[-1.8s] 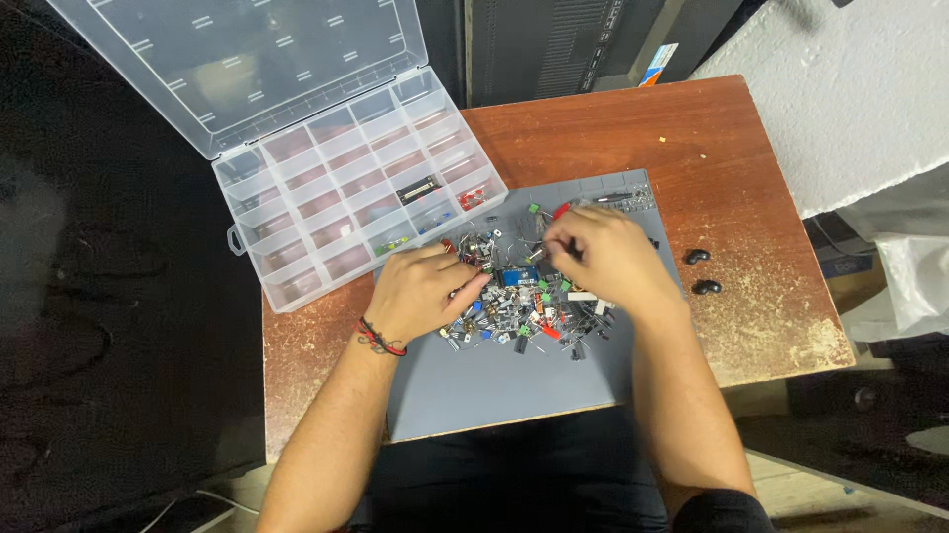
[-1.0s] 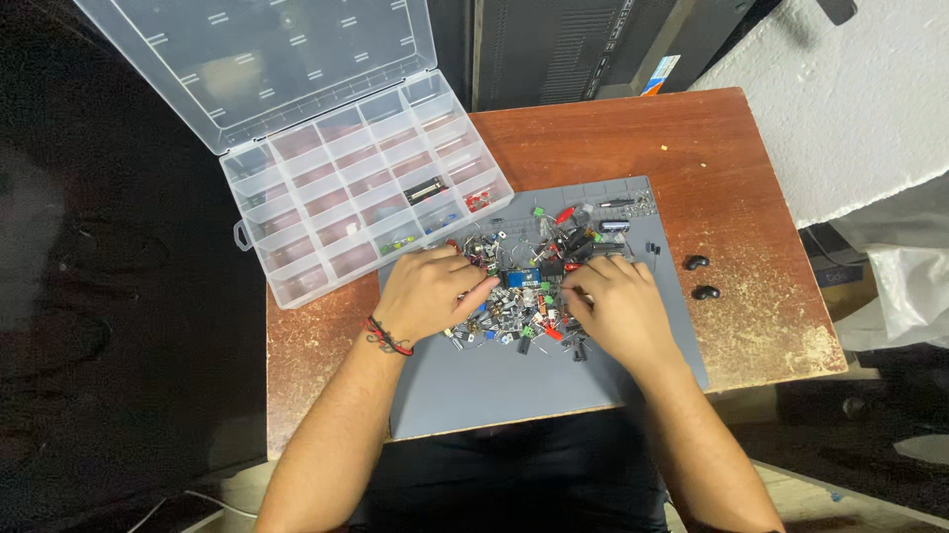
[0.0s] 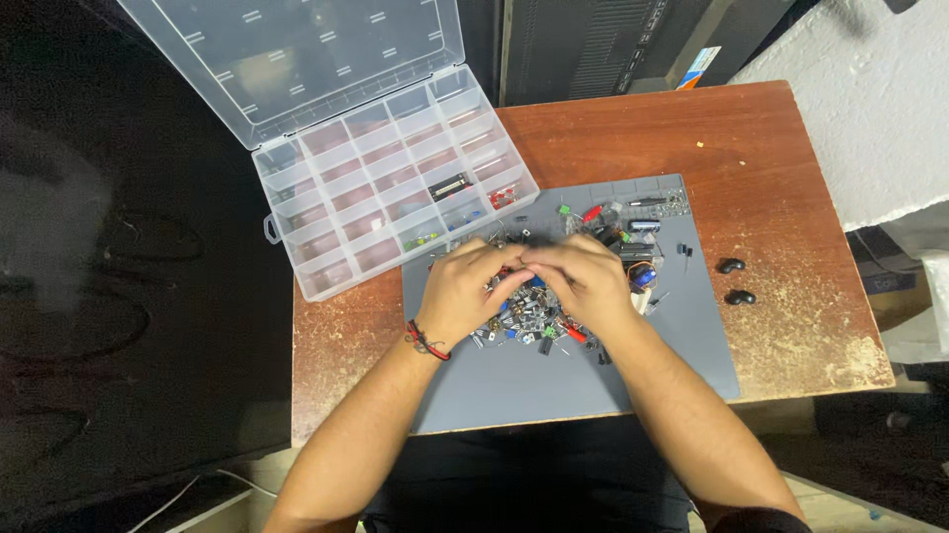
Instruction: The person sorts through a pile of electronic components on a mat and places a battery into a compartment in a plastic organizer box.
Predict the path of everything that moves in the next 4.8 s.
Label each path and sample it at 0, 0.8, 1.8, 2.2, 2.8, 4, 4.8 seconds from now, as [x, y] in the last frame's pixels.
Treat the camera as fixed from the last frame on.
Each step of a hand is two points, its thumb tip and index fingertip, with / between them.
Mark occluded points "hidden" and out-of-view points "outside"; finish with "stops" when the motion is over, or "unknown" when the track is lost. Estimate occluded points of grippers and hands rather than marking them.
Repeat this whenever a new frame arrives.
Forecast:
right hand: [533, 262]/[523, 254] [530, 271]/[535, 258] [533, 270]/[531, 264] [537, 269]/[531, 269] [536, 269]/[532, 267] [539, 269]/[541, 270] [540, 269]/[540, 271]

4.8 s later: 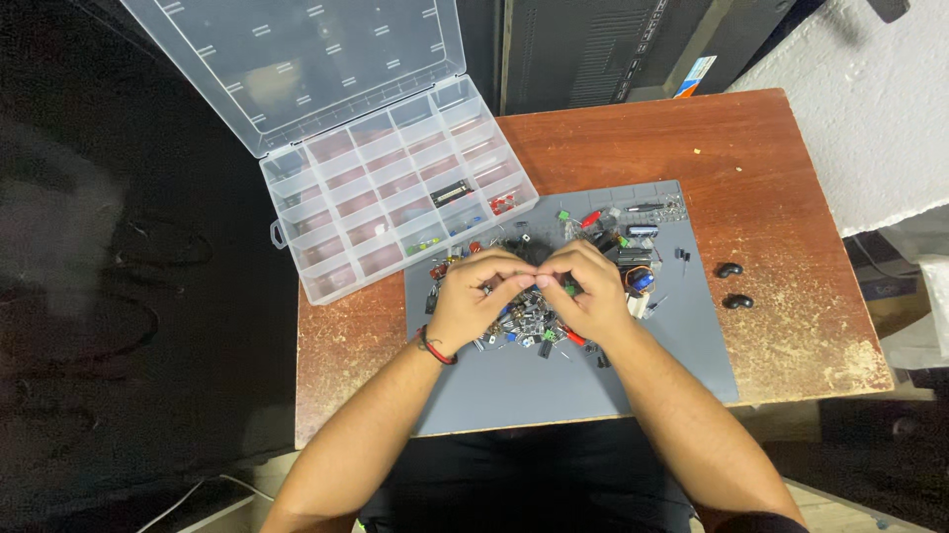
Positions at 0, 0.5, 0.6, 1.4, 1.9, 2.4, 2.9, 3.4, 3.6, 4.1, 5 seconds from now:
left hand: [530, 273]/[535, 269] [523, 269]/[526, 270] [522, 267]/[525, 266] [421, 230]/[419, 225] [444, 223]/[435, 227] [495, 254]/[481, 260] [501, 258]/[485, 265] [509, 263]/[500, 254] [519, 269]/[519, 252] [518, 265]/[519, 260] [511, 268]/[511, 266]
right hand: [538, 273]/[539, 274] [530, 275]/[531, 271] [530, 273]/[529, 270] [593, 233]/[591, 226] [598, 225]/[599, 216] [551, 246]/[556, 234] [539, 240]/[544, 242] [532, 238]/[547, 243] [534, 257]/[536, 256] [528, 275]/[532, 263] [529, 273]/[531, 269]

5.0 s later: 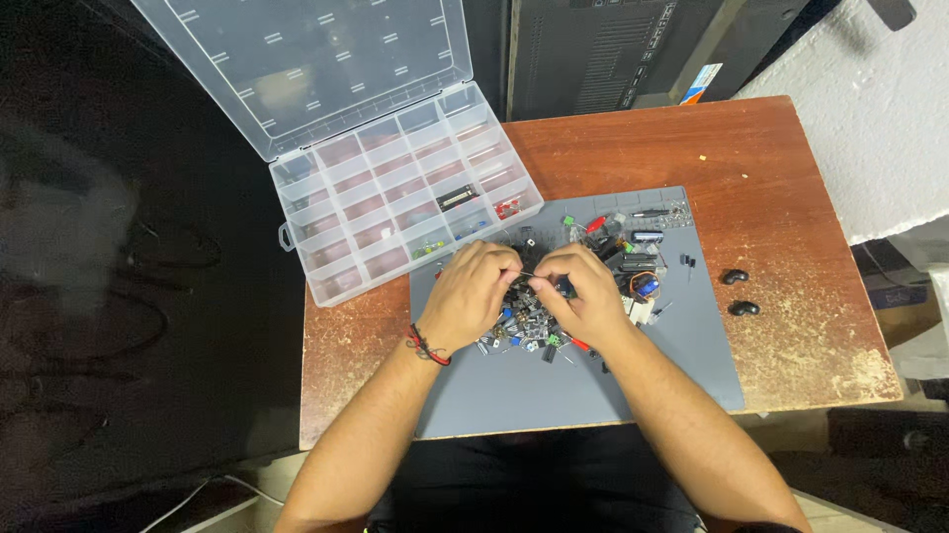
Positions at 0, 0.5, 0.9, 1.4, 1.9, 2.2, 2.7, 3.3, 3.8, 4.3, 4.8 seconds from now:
left hand: [516, 272]/[516, 270] [526, 279]/[526, 271] [524, 277]/[530, 273] [524, 276]/[522, 275] [525, 276]/[525, 272] [528, 277]/[529, 272] [530, 275]/[538, 271] [528, 276]/[533, 274] [444, 237]/[450, 233] [428, 235]/[443, 236] [504, 275]/[514, 285]
right hand: [533, 278]/[535, 273] [538, 275]/[536, 275] [536, 278]/[534, 277] [536, 280]/[537, 272] [537, 277]/[538, 273] [540, 276]/[539, 273] [541, 274]/[539, 274] [537, 275]/[537, 276] [546, 269]/[548, 264] [610, 240]/[611, 231] [568, 259]/[568, 248]

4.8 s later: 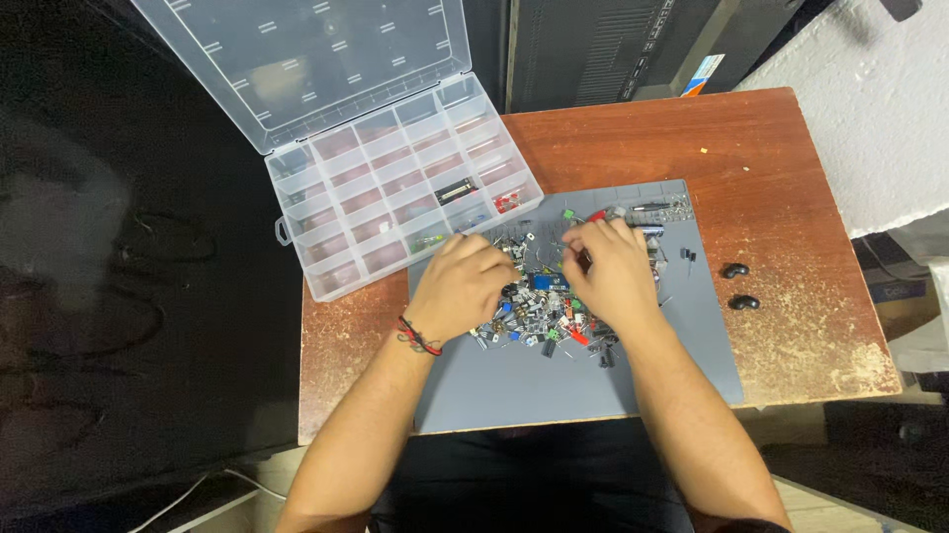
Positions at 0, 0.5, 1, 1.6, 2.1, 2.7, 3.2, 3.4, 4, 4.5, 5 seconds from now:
left hand: [504, 270]/[513, 280] [497, 269]/[512, 270] [499, 269]/[514, 271] [523, 272]/[528, 259] stops
right hand: [568, 254]/[568, 242] [564, 255]/[569, 250] [564, 252]/[572, 246] [540, 269]/[539, 261] [537, 274]/[537, 262] [539, 271]/[536, 267] [540, 268]/[533, 268] [542, 266]/[533, 263] stops

